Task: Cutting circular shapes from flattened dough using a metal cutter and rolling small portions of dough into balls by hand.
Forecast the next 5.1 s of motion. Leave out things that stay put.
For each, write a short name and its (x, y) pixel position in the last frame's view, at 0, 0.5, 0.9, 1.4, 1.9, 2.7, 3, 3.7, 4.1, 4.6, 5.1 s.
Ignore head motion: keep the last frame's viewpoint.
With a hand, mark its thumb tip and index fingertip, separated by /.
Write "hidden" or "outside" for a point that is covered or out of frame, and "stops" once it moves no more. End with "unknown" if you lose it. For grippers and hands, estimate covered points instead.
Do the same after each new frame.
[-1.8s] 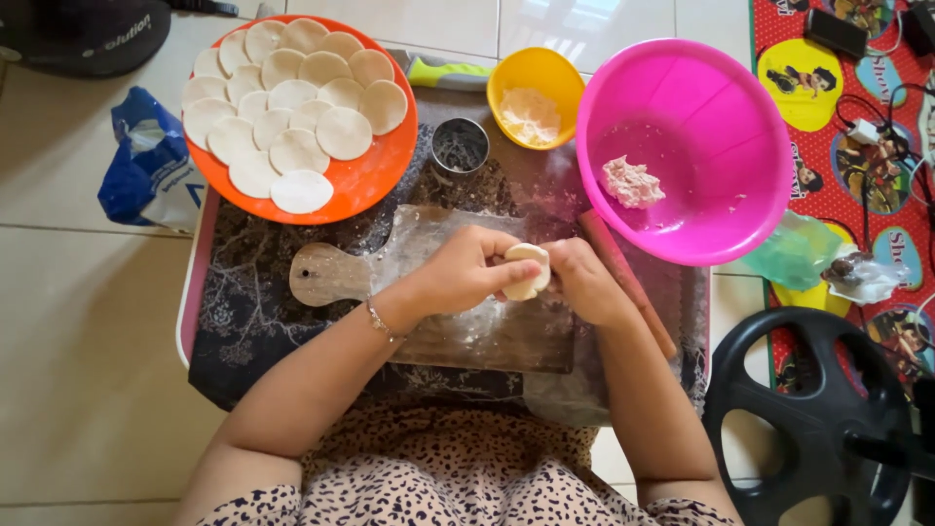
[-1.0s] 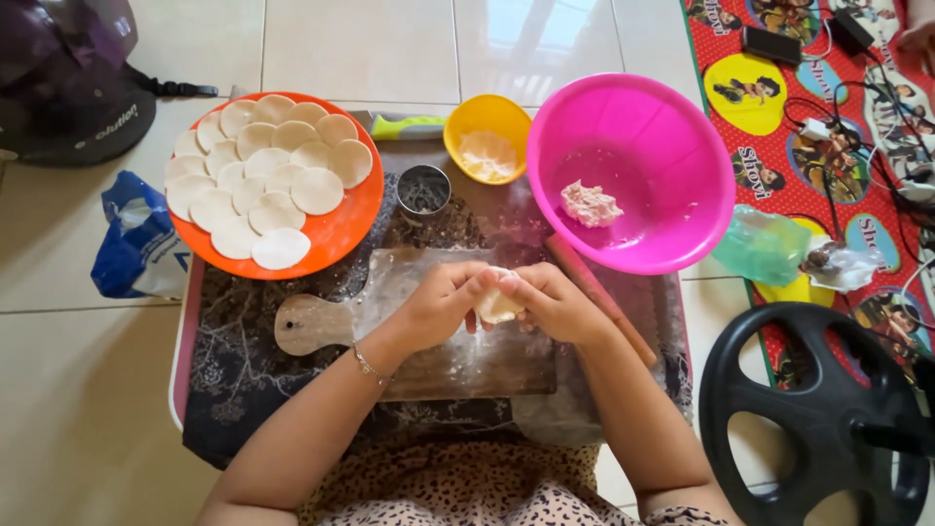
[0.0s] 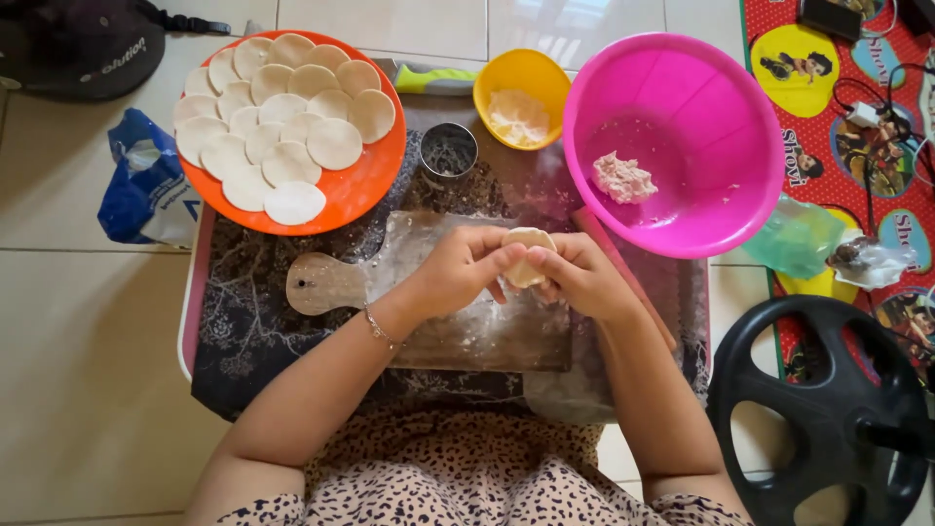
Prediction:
small piece of pale dough: (527, 257) (517, 230) (521, 233) (503, 258) (494, 269) stops
wooden rolling pin: (627, 278) (627, 278) (627, 278) (627, 278) (617, 255) (490, 260) (491, 254) (493, 271) (489, 281) (490, 272) (488, 270)
left hand: (522, 244)/(530, 256) (496, 197)/(526, 246) (514, 232)/(520, 237) (492, 255)/(490, 260) (448, 225)/(447, 206) (472, 225)/(445, 160) (462, 218)/(439, 150) (460, 247)/(447, 174) (460, 274)/(446, 200) (468, 245)/(444, 178) (471, 248)/(445, 185)
right hand: (532, 247)/(542, 284) (525, 232)/(523, 216) (523, 241)/(519, 227) (550, 281)/(558, 232) (628, 296)/(642, 268) (525, 232)/(534, 189) (524, 228)/(534, 185) (528, 251)/(541, 205) (526, 280)/(541, 228) (525, 256)/(543, 208) (524, 259)/(541, 213)

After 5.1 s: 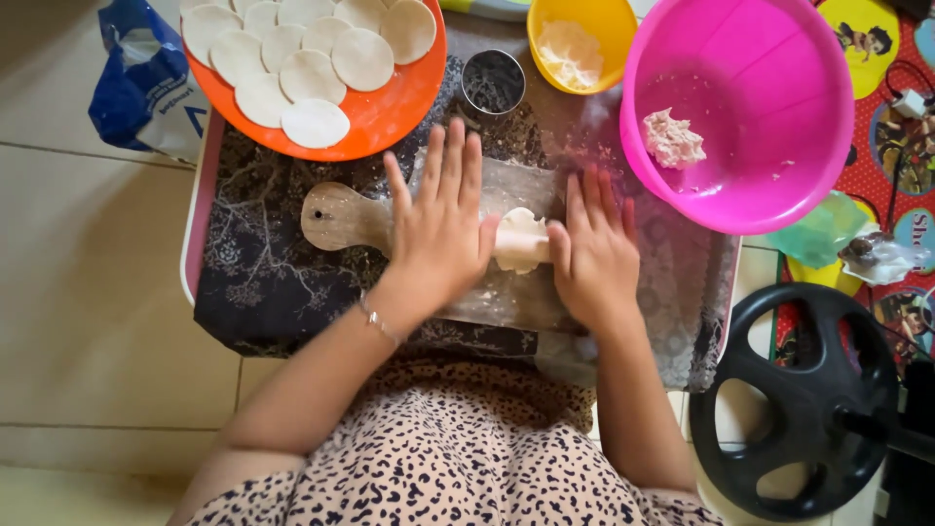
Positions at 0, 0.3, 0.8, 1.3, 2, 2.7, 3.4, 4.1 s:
wooden rolling pin: (516, 240) (516, 219) (517, 233) (516, 243) (517, 211) (516, 209) (512, 255) (517, 196)
left hand: (493, 210)/(473, 135) (499, 163)/(465, 83) (502, 186)/(469, 108) (501, 221)/(477, 143) (506, 149)/(477, 66) (512, 144)/(472, 63) (502, 236)/(477, 163) (512, 120)/(483, 36)
right hand: (550, 228)/(573, 178) (554, 180)/(578, 136) (554, 199)/(575, 153) (549, 232)/(573, 180) (548, 162)/(564, 118) (549, 157)/(574, 115) (542, 243)/(576, 187) (547, 138)/(566, 96)

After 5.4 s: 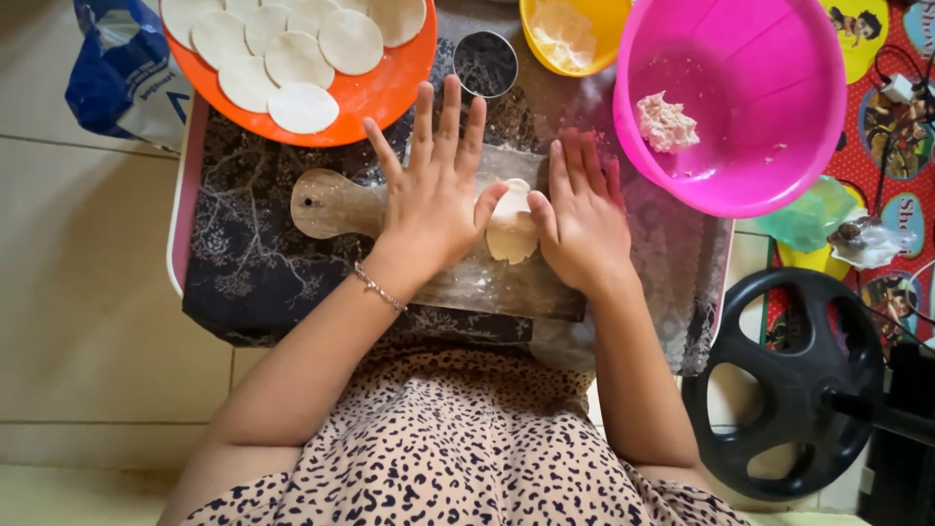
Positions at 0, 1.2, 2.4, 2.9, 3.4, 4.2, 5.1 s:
wooden rolling pin: (508, 221) (627, 222) (643, 237) stops
left hand: (506, 180)/(478, 97) (513, 184)/(514, 183) (520, 196)/(504, 188) (508, 192)/(495, 182) (500, 182)/(493, 177) (496, 185)/(489, 183) (510, 210)/(514, 173)
right hand: (537, 195)/(561, 145) (623, 269)/(652, 247) (555, 259)/(577, 237) (512, 240)/(542, 223) (529, 223)/(556, 195) (529, 233)/(549, 224) (533, 228)/(550, 216)

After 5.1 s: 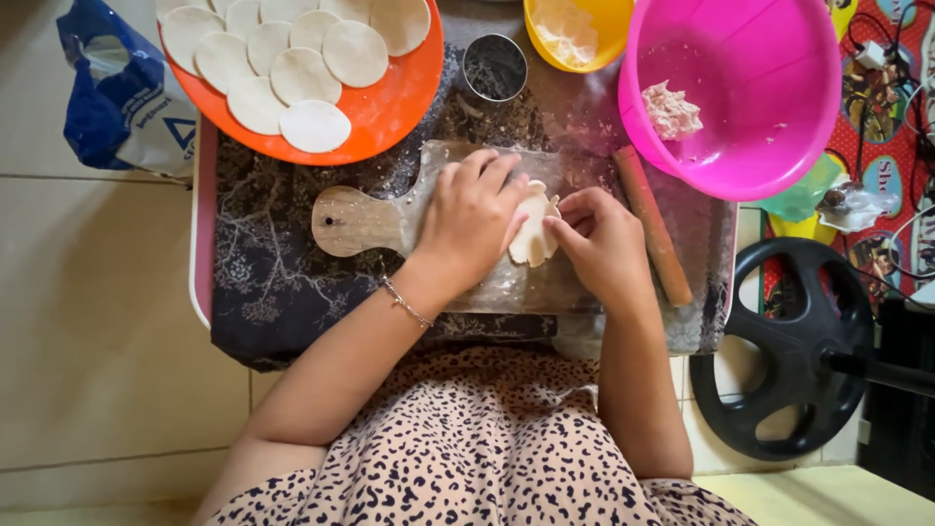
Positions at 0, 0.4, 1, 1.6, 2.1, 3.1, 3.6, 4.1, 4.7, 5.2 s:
small piece of pale dough: (533, 226) (532, 239) (535, 237) (530, 226) (530, 220) (519, 192) (505, 191) (479, 223) (461, 223) (461, 223)
wooden rolling pin: (653, 226) (653, 226) (653, 226) (653, 226) (653, 226) (653, 226) (653, 226) (648, 217) (457, 223) (459, 224)
left hand: (523, 211)/(525, 175) (527, 216)/(531, 188) (524, 219)/(529, 182) (525, 204)/(517, 181) (524, 200)/(518, 185) (527, 201)/(520, 186) (516, 182)/(508, 178) (469, 233)/(494, 183) (441, 176)/(412, 136) (423, 184)/(385, 113)
right hand: (547, 228)/(562, 215) (545, 220)/(539, 215) (549, 234)/(556, 205) (539, 246)/(565, 201) (544, 217)/(554, 172) (539, 223)/(545, 205) (546, 204)/(530, 195) (652, 267)/(673, 247) (499, 242)/(488, 208) (493, 197)/(511, 146)

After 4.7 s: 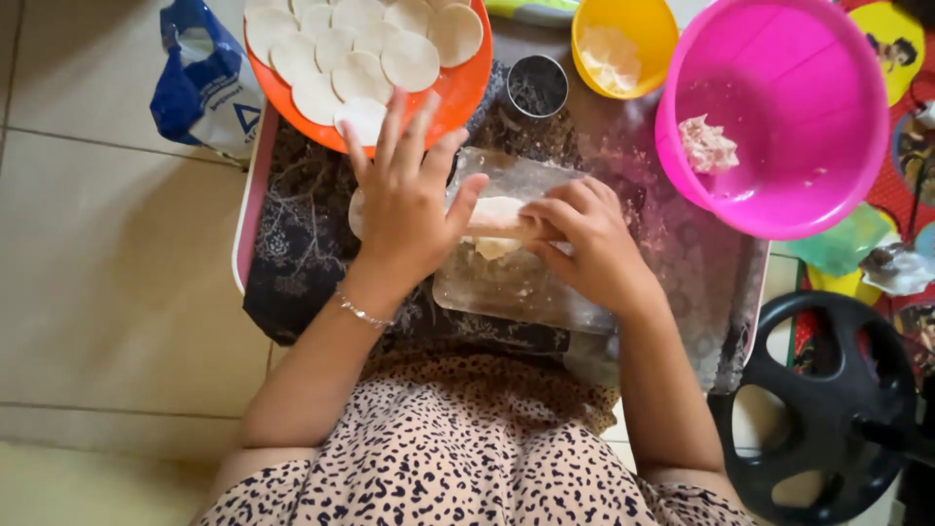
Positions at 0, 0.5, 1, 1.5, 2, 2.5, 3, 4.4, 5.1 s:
wooden rolling pin: (494, 222) (494, 224) (493, 221) (495, 221) (494, 237) (492, 254) (607, 246) (485, 231) (488, 244)
left hand: (486, 172)/(463, 132) (466, 181)/(439, 110) (468, 184)/(435, 107) (470, 175)/(435, 98) (471, 227)/(445, 154) (473, 261)/(447, 188) (496, 218)/(494, 181) (480, 165)/(446, 96) (477, 192)/(437, 117)
right hand: (533, 245)/(526, 210) (532, 202)/(556, 154) (528, 197)/(551, 149) (531, 191)/(552, 141) (530, 235)/(559, 176) (526, 275)/(552, 213) (641, 287)/(658, 257) (529, 209)/(535, 145) (519, 211)/(542, 155)

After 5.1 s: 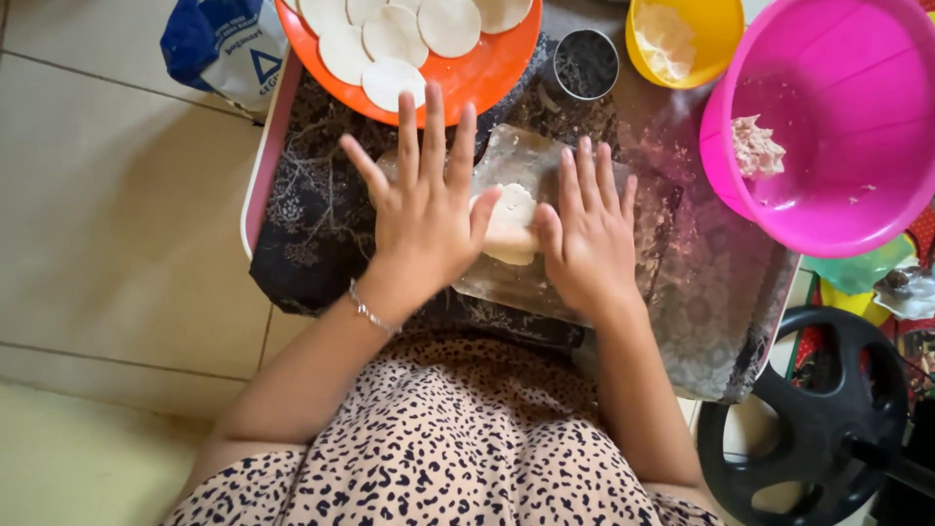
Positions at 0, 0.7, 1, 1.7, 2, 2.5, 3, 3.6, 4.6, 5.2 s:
small piece of pale dough: (510, 225) (510, 225) (510, 225) (510, 225) (510, 225) (510, 225) (510, 225) (517, 219) (540, 231) (542, 235)
wooden rolling pin: (507, 241) (508, 257) (507, 243) (508, 226) (507, 215) (510, 221) (489, 203) (652, 212) (660, 216) (650, 209)
left hand: (500, 185)/(467, 102) (494, 229)/(476, 152) (492, 194)/(470, 112) (497, 159)/(471, 77) (497, 138)/(470, 56) (504, 155)/(475, 71) (495, 243)/(493, 216) (525, 245)/(517, 229) (530, 226)/(541, 173) (557, 314)/(539, 232)
right hand: (541, 209)/(571, 152) (542, 249)/(572, 193) (542, 216)/(570, 164) (550, 185)/(584, 133) (553, 169)/(590, 122) (549, 176)/(593, 132) (516, 235)/(535, 205) (649, 259)/(676, 254) (635, 248)/(684, 219) (638, 255)/(672, 234)

